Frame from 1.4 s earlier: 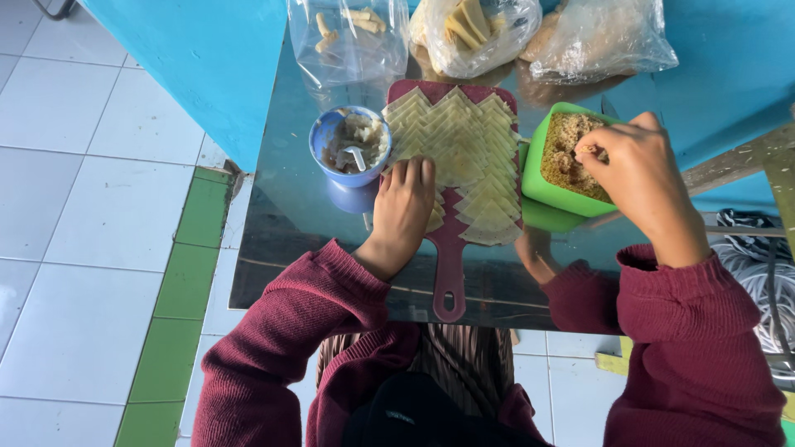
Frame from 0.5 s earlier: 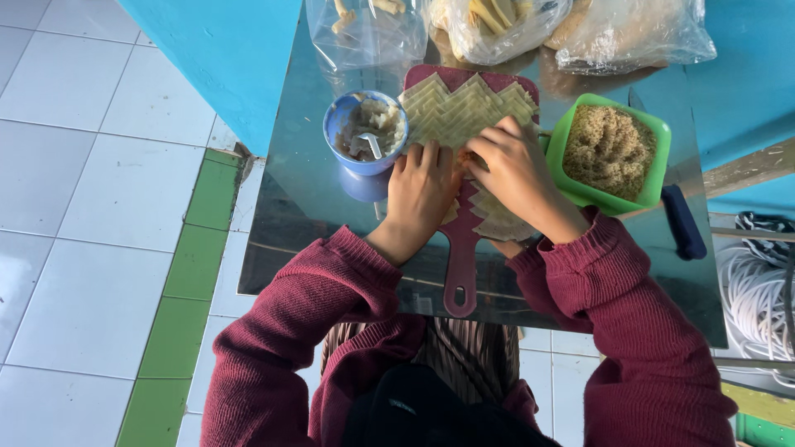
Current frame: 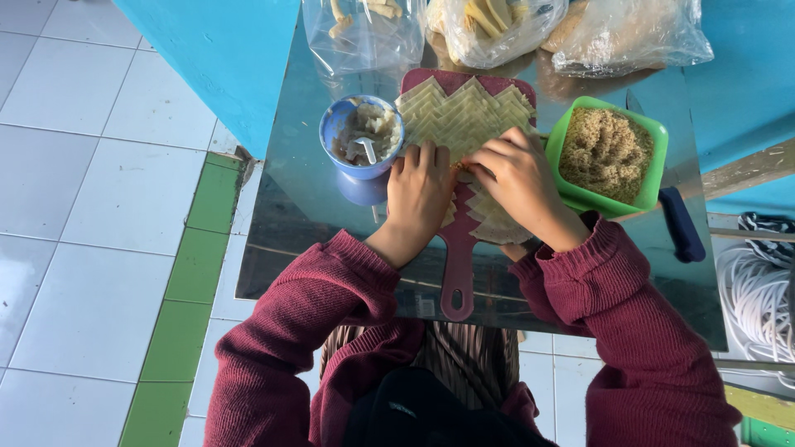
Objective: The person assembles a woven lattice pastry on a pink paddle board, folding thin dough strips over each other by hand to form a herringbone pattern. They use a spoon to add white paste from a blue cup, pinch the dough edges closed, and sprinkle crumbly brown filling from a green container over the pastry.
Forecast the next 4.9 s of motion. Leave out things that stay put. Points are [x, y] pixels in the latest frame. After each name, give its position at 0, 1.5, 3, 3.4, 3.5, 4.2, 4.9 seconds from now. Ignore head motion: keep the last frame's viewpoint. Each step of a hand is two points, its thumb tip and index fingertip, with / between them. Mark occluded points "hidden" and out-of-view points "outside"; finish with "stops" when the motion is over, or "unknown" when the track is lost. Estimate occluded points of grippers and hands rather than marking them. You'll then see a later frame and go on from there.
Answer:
thin dough wrapper for a small filled roll: [460, 151] [462, 159] [479, 157] [475, 157] stops
left hand: [452, 172]/[440, 164] [445, 164]/[442, 154] [467, 163]/[464, 144] [469, 166]/[467, 141] [470, 166]/[467, 141] [468, 169]/[464, 141] [463, 171]/[464, 153]
right hand: [474, 172]/[470, 162] [472, 167]/[473, 157] [491, 165]/[501, 157] [485, 162]/[491, 154] [484, 160]/[487, 153] [481, 173]/[486, 159] [490, 177]/[475, 165]

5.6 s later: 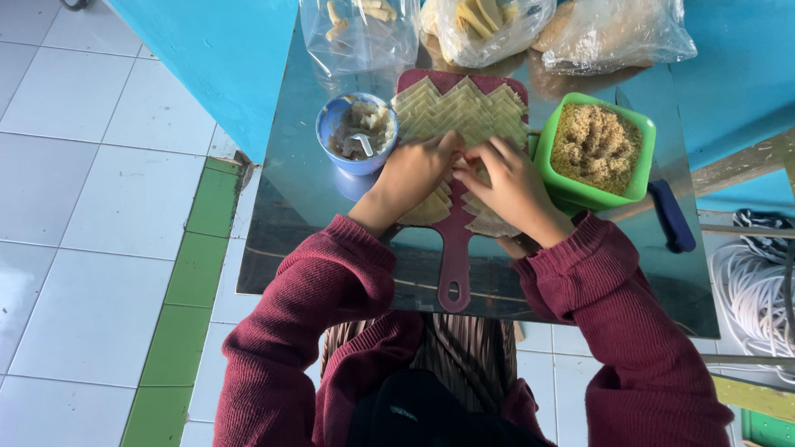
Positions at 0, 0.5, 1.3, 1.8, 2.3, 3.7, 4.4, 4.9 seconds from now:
thin dough wrapper for a small filled roll: [463, 159] [462, 156] [464, 155] [464, 153] [464, 151] [465, 144] [471, 127] [472, 107]
left hand: [456, 159]/[452, 149] [459, 150]/[451, 141] [461, 152]/[454, 146] [460, 151]/[458, 144] [453, 159]/[453, 153] [449, 153]/[450, 145] [450, 174]/[454, 161] [457, 183]/[460, 164]
right hand: [460, 173]/[471, 159] [471, 162]/[474, 151] [470, 166]/[476, 153] [475, 153]/[477, 144] [469, 163]/[472, 154] [474, 151]/[478, 142] [478, 142]/[476, 124] [485, 111]/[483, 104]

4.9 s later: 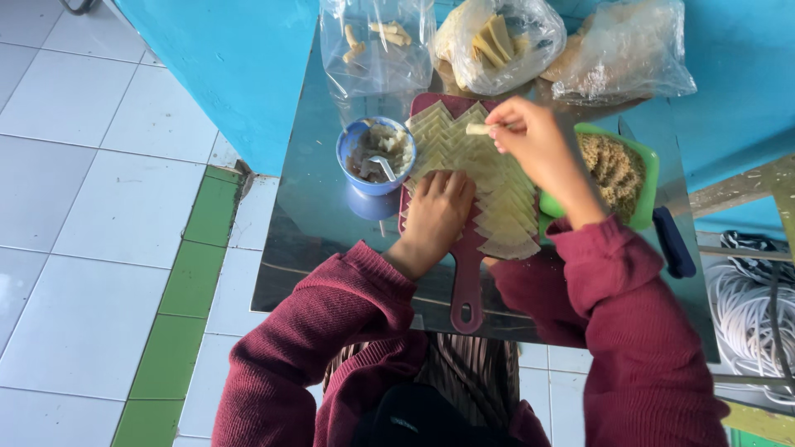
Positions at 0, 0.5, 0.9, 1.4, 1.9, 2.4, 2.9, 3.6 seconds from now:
thin dough wrapper for a small filled roll: [479, 129] [412, 100] [352, 75] stops
left hand: [463, 202]/[466, 183] [461, 204]/[469, 176] [449, 203]/[451, 171] [440, 195]/[447, 176] [432, 196]/[437, 161] [459, 182]/[446, 169] [454, 181]/[441, 164] [455, 178]/[452, 168]
right hand: [492, 134]/[490, 126] outside [617, 156]/[602, 140] [585, 170]/[589, 165] [569, 155]/[574, 157] [472, 176]/[473, 164] [477, 175]/[476, 169] [481, 172]/[481, 166]

